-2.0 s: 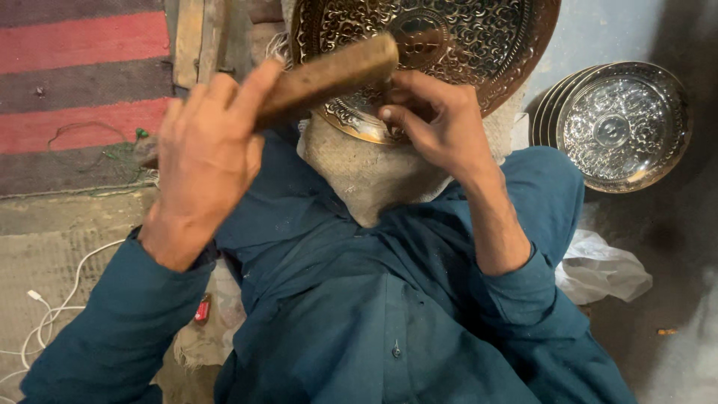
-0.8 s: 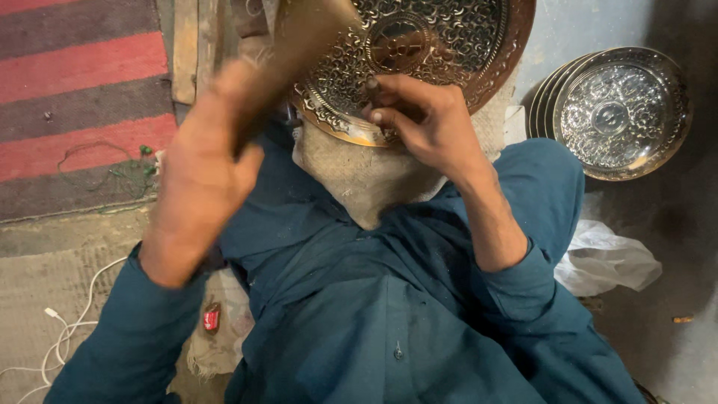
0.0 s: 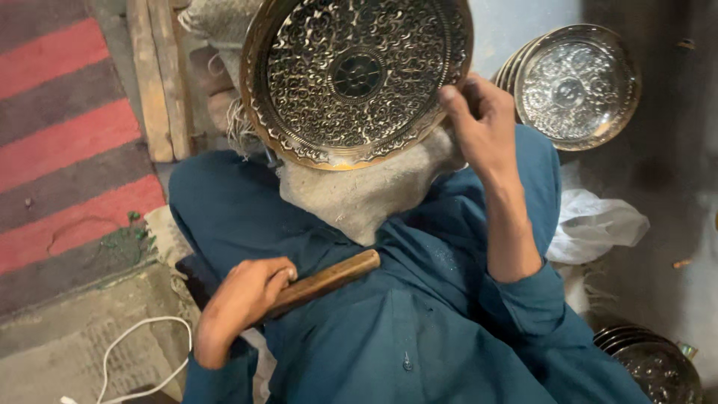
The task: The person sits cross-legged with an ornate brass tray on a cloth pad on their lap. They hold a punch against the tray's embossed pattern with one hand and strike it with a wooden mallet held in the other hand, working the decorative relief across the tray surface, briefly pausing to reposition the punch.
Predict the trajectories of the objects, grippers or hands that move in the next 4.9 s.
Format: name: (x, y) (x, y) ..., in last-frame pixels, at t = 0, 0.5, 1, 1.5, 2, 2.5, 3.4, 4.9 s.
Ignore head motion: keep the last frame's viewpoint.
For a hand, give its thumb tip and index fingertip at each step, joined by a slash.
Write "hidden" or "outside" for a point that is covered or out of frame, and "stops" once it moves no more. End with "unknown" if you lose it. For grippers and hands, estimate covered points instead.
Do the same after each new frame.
ornate brass tray: (358, 75) (473, 149) outside outside (692, 389) stops
ornate brass tray: (572, 90) (572, 90) (572, 90) (572, 90) (572, 90) (572, 90) (658, 84) (365, 70)
left hand: (289, 272)/(290, 274) (312, 211)/(306, 208) (310, 210)/(304, 206) (309, 217)/(299, 215) (312, 221)/(303, 207) (313, 215)/(312, 201) (302, 236)/(301, 226) (202, 138)/(209, 133)
right hand: (447, 89)/(444, 89) (602, 196)/(602, 201) outside outside outside (638, 169)/(616, 173) outside (557, 15)/(559, 31)

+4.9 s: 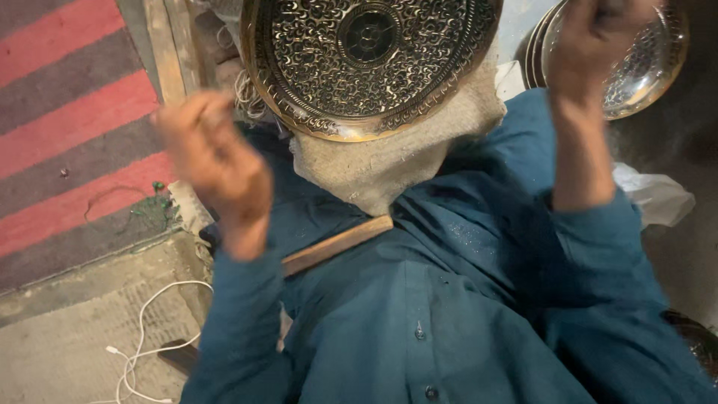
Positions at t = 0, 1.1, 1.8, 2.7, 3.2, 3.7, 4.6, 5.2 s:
wooden mallet stick: (317, 252) (328, 241) (288, 228) (240, 148) (247, 125) (241, 131) (242, 115) (236, 119)
small metal punch: hidden (394, 81) (363, 101) (351, 100) (349, 100) (350, 100) (343, 103) (340, 106)
left hand: (216, 109)/(223, 104) (326, 264)/(309, 246) (309, 227)/(290, 219) (239, 195)/(214, 134) (237, 178)/(224, 97) (224, 171)/(223, 93) (243, 171)/(229, 97) (246, 167)/(225, 99)
right hand: outside (391, 108)/(382, 76) (363, 111)/(353, 80) (354, 112)/(344, 76) (352, 113)/(339, 79) (353, 113)/(340, 82) (354, 116)/(337, 84) (353, 118)/(336, 92)

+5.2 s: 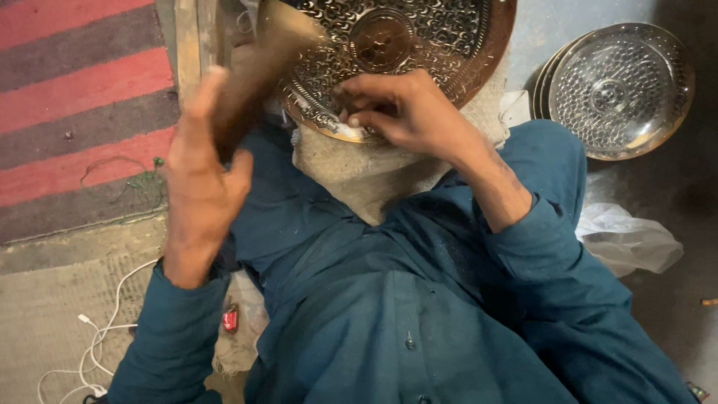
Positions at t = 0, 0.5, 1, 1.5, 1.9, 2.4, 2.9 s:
wooden mallet stick: (241, 107) (241, 131) (266, 164) (268, 129) (278, 132) (267, 115) (272, 123)
small metal punch: (342, 107) (352, 101) (365, 109) (370, 108) stops
left hand: (241, 152)/(229, 82) (246, 170)/(225, 107) (289, 196)/(260, 154) (259, 172)/(250, 110) (266, 176)/(256, 115) (251, 160)/(251, 91) (256, 158)/(245, 85)
right hand: (354, 120)/(341, 92) (363, 115)/(346, 83) (366, 118)/(358, 84) (372, 117)/(366, 81) (373, 117)/(367, 83) (372, 117)/(368, 83) (379, 115)/(370, 83)

